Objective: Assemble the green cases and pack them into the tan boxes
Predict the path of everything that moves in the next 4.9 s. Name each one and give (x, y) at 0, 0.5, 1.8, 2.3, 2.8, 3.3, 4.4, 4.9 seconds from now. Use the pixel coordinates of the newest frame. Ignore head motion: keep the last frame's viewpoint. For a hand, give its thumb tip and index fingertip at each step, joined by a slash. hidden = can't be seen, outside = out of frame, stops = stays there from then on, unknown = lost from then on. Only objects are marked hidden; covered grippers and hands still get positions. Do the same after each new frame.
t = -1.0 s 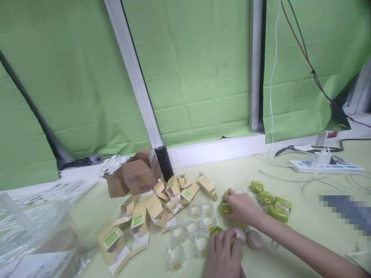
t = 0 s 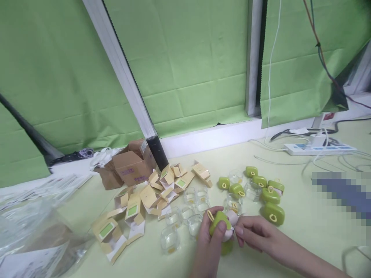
green case with yellow loop: (220, 225) (225, 231) (232, 225) (225, 226) (225, 228) hidden hidden hidden
green case with yellow loop: (237, 190) (237, 190) (237, 190) (237, 190) (235, 188) (223, 223) (222, 228) (217, 225)
small red-handled screwdriver: hidden hidden (244, 232) (249, 209) (237, 191) hidden hidden (256, 226)
pale pink earbud case: (228, 232) hidden (251, 206) stops
left hand: (221, 220)/(221, 212) (240, 243)/(227, 219) (229, 227)/(228, 208) (231, 230)/(223, 211) (236, 244)/(239, 220) (233, 229)/(221, 206) (232, 232)/(221, 220) (213, 213)/(217, 219)
right hand: (233, 227)/(241, 249) (238, 234)/(244, 258) (238, 234)/(239, 247) (239, 210)/(236, 210) (246, 194)/(235, 190) (232, 208)/(230, 217) (234, 228)/(240, 250) (237, 237)/(230, 223)

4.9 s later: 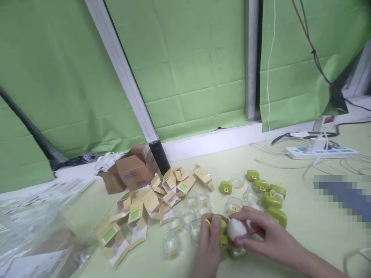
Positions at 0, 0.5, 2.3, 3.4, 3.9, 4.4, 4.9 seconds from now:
green case with yellow loop: (219, 229) (228, 228) hidden hidden hidden hidden hidden
green case with yellow loop: (225, 187) (225, 187) (221, 191) (221, 215) (231, 225) (234, 216) (231, 216)
small red-handled screwdriver: (258, 230) hidden hidden hidden hidden (262, 223) (257, 218)
white earbud case: (236, 229) hidden (253, 244) stops
white earbud case: hidden hidden hidden (229, 221) (238, 220) (247, 218) hidden
left hand: (215, 217)/(219, 223) (224, 222)/(228, 215) unknown
right hand: (240, 242)/(232, 227) (238, 232)/(239, 240) (222, 187)/(221, 183) (243, 212)/(250, 234) (245, 224)/(256, 254) (246, 227)/(243, 215) (250, 219)/(242, 216)

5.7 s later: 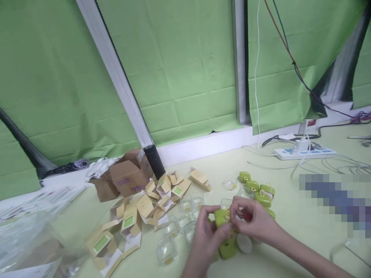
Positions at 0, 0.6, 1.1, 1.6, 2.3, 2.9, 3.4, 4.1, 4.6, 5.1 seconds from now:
green case with yellow loop: (223, 219) (201, 240) (180, 260) stops
green case with yellow loop: hidden (265, 217) (243, 222) (223, 221) (226, 221) (226, 220) (229, 219) (209, 203) (214, 195) (213, 193)
green case with yellow loop: (263, 198) (263, 198) (263, 198) (263, 198) (263, 198) (263, 198) (263, 198) (263, 198) (262, 200) (233, 205)
small red-handled screwdriver: (245, 215) (280, 218) hidden hidden hidden hidden hidden (237, 200) (246, 201) (259, 203)
pale pink earbud case: hidden hidden hidden (230, 226) (235, 223) (244, 210) hidden hidden (259, 216) (259, 216)
right hand: (231, 220)/(233, 221) (267, 219)/(265, 208) (246, 214)/(244, 214) (234, 217)/(247, 242) (236, 229)/(231, 219) (246, 222)/(242, 221) (233, 223)/(238, 232) (229, 205)/(231, 208) (270, 205)/(260, 192) (246, 203)/(239, 197)

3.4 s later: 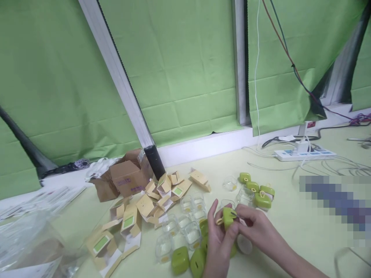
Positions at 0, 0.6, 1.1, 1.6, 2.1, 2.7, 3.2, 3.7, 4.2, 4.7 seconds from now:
green case with yellow loop: (230, 219) (210, 203) (214, 195) stops
green case with yellow loop: (263, 201) (263, 201) (263, 200) (234, 205) (222, 221) (214, 210) (216, 213) (229, 217) (235, 225) (226, 215)
small red-handled screwdriver: hidden (238, 200) (247, 201) (259, 203) hidden hidden (272, 212) (262, 218) (249, 225) (248, 219)
white earbud case: hidden hidden hidden (241, 215) (237, 213) (232, 210) (251, 209) (268, 209) stops
left hand: (231, 225)/(218, 201) (215, 202)/(203, 191) (221, 193)/(217, 183) (240, 207)/(235, 197) (237, 227)/(225, 211) (215, 204)/(214, 202) (211, 205)/(217, 201) (234, 226)/(222, 200) (238, 230)/(221, 200) (225, 216)/(219, 205)
right hand: (233, 223)/(239, 232) (230, 206)/(232, 208) (270, 205)/(260, 193) (246, 203)/(240, 197) (235, 219)/(243, 237) (230, 218)/(228, 213) (273, 216)/(263, 201) (233, 223)/(239, 233) (234, 231)/(235, 233) (231, 217)/(236, 221)

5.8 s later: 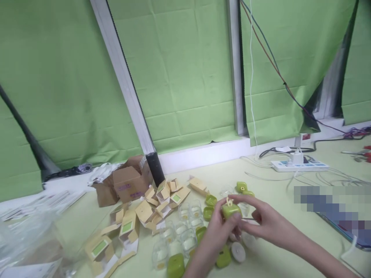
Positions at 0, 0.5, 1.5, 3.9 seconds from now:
green case with yellow loop: (231, 210) (213, 224) hidden (200, 230)
green case with yellow loop: (248, 194) (248, 194) (248, 194) (229, 201)
pale pink earbud case: hidden (222, 233) (236, 230) hidden
left hand: (238, 216)/(229, 200) (221, 229)/(214, 214) unknown
right hand: (240, 218)/(232, 199) (224, 221)/(236, 243) (230, 238)/(225, 222) (230, 207)/(232, 199)

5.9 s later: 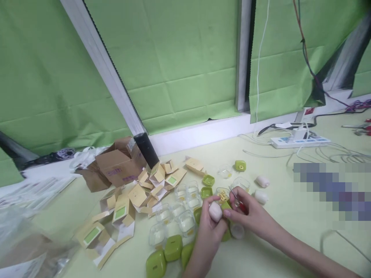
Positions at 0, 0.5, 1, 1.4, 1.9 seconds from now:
green case with yellow loop: (227, 207) (280, 203) (273, 199) (221, 205) (232, 219)
small red-handled screwdriver: (239, 204) (277, 199) (293, 204) (251, 214) hidden
pale pink earbud case: (215, 212) (207, 202) (223, 231) (238, 256) (238, 256)
left hand: (230, 216)/(219, 201) (217, 213)/(209, 199) unknown
right hand: (223, 209)/(232, 207) (271, 206)/(277, 207) (274, 208)/(273, 208) (233, 216)/(228, 220) (237, 225)/(243, 238)

